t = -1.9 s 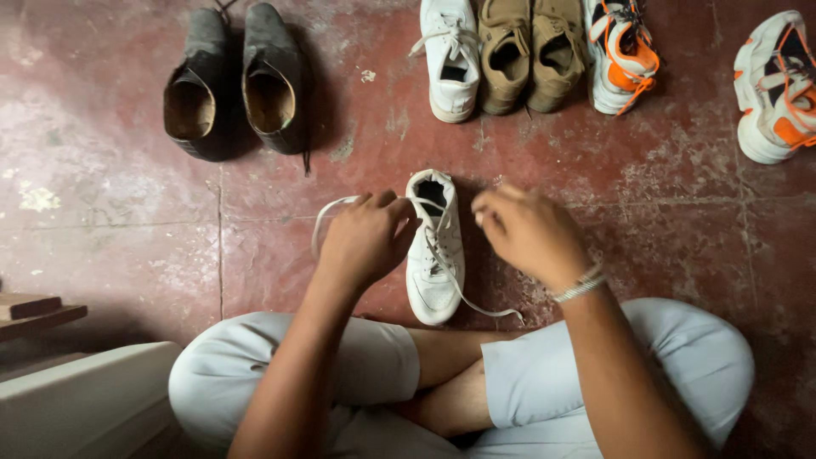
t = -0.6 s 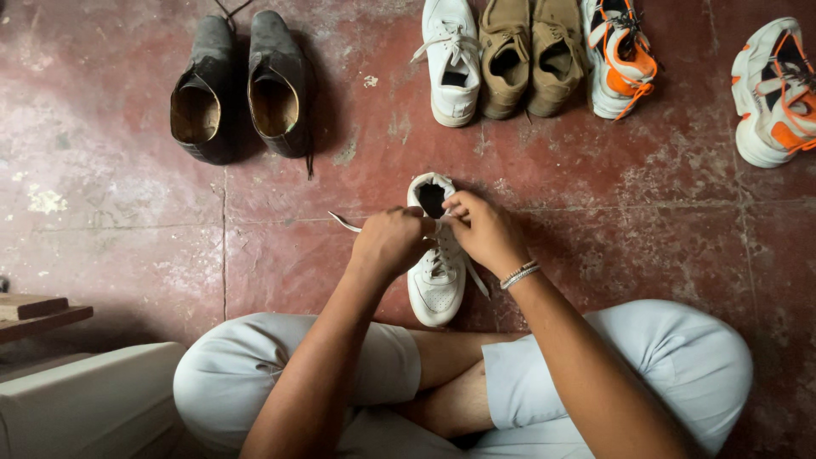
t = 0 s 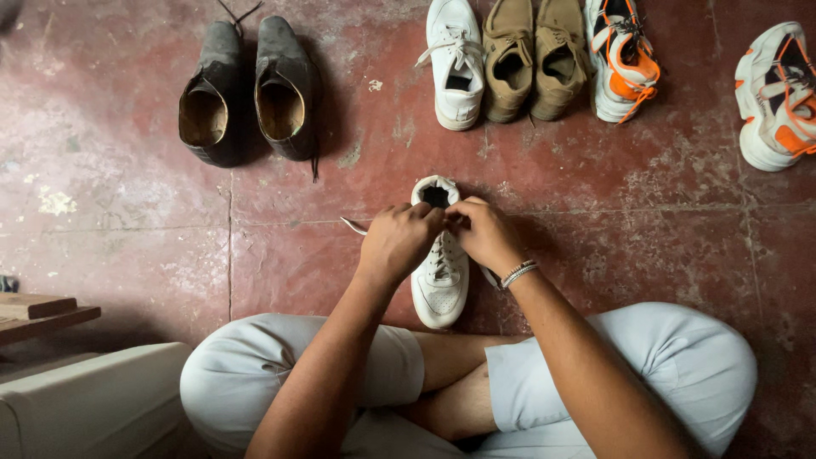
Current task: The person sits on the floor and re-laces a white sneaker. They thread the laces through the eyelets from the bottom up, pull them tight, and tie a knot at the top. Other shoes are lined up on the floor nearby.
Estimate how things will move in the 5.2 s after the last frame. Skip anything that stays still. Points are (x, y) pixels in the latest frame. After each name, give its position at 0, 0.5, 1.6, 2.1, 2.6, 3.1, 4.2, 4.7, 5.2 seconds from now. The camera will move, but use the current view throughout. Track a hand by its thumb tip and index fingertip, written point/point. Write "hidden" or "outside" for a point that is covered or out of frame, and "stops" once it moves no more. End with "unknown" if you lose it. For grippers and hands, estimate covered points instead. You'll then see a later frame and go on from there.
left hand: (435, 226)/(432, 226) (440, 226)/(433, 223) (437, 223)/(432, 220) (433, 229)/(421, 224) (427, 228)/(418, 226) (425, 227)/(419, 226) (428, 237)/(414, 237) (401, 247)/(395, 246) (440, 229)/(420, 240)
right hand: (454, 226)/(449, 213) (449, 238)/(448, 223) (485, 211)/(486, 216) (463, 257)/(472, 227) (452, 243)/(457, 232) (449, 241)/(458, 233) (457, 240)/(463, 235) (474, 243)/(477, 247) (464, 203)/(455, 220)

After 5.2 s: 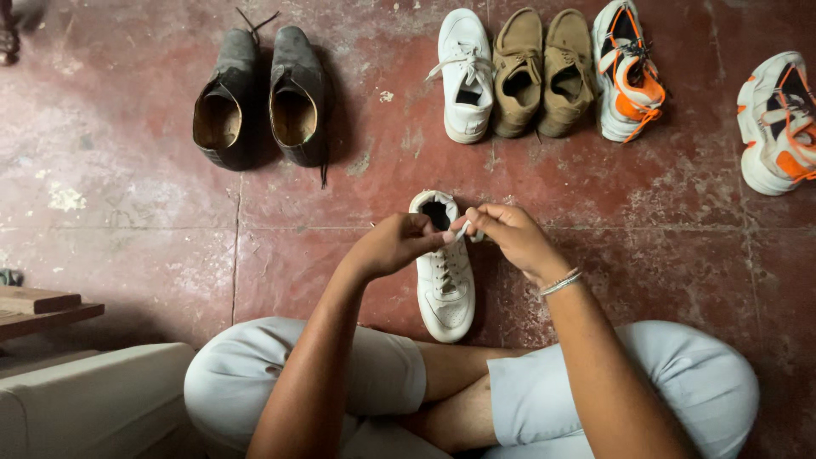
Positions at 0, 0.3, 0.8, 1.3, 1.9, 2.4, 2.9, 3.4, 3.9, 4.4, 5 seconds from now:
white shoelace: (450, 242) (452, 235) (447, 239) (451, 239) (440, 256) (446, 248) (447, 237) stops
left hand: (447, 240)/(427, 250) (446, 228)/(435, 239) (446, 240)/(441, 226) (437, 235)/(438, 216) (420, 258)/(412, 245) (433, 247)/(421, 251) (441, 235)/(439, 233) (444, 240)/(441, 232) (443, 242)/(437, 215) (450, 238)/(436, 230) (444, 233)/(433, 224)
right hand: (472, 215)/(461, 232) (465, 215)/(451, 223) (454, 231)/(449, 222) (473, 227)/(468, 208) (456, 264)/(463, 251) (467, 236)/(458, 240) (458, 225)/(447, 223) (457, 224)/(453, 215) (451, 235)/(441, 228) (453, 223)/(450, 220) (453, 242)/(450, 232)

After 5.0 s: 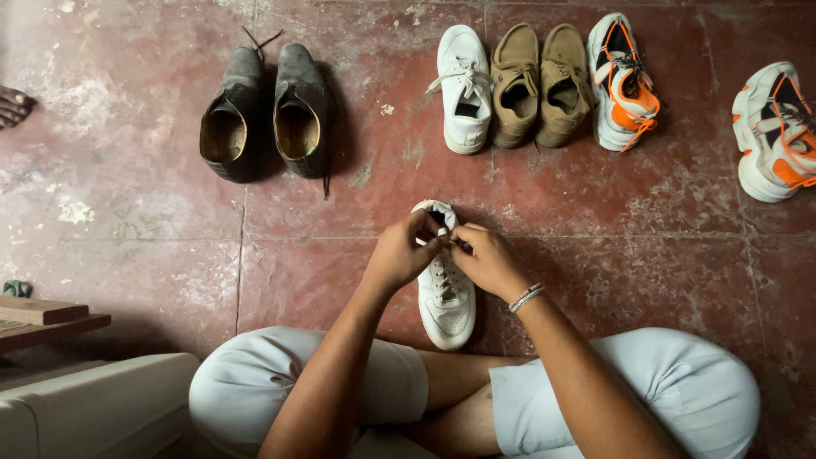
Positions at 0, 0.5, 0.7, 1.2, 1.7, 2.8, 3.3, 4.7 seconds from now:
white sneaker: (446, 278) (442, 279) (443, 277) (441, 277) (441, 279) (428, 275) (401, 189) (360, 42)
white shoelace: (446, 242) (441, 253) (441, 257) (441, 251) (440, 259) (434, 273) (421, 180) (362, 28)
left hand: (445, 242)/(434, 233) (435, 241)/(428, 246) (436, 240)/(430, 243) (434, 234)/(426, 241) (401, 232)/(391, 230) (396, 183)/(373, 153) (331, 156)/(313, 136) (371, 149)/(363, 151)
right hand: (454, 251)/(451, 241) (462, 258)/(473, 248) (449, 271)/(457, 264) (454, 252)/(460, 251) (476, 270)/(477, 273) (442, 272)/(454, 255) (458, 188)/(459, 193) (288, 158)/(291, 136)

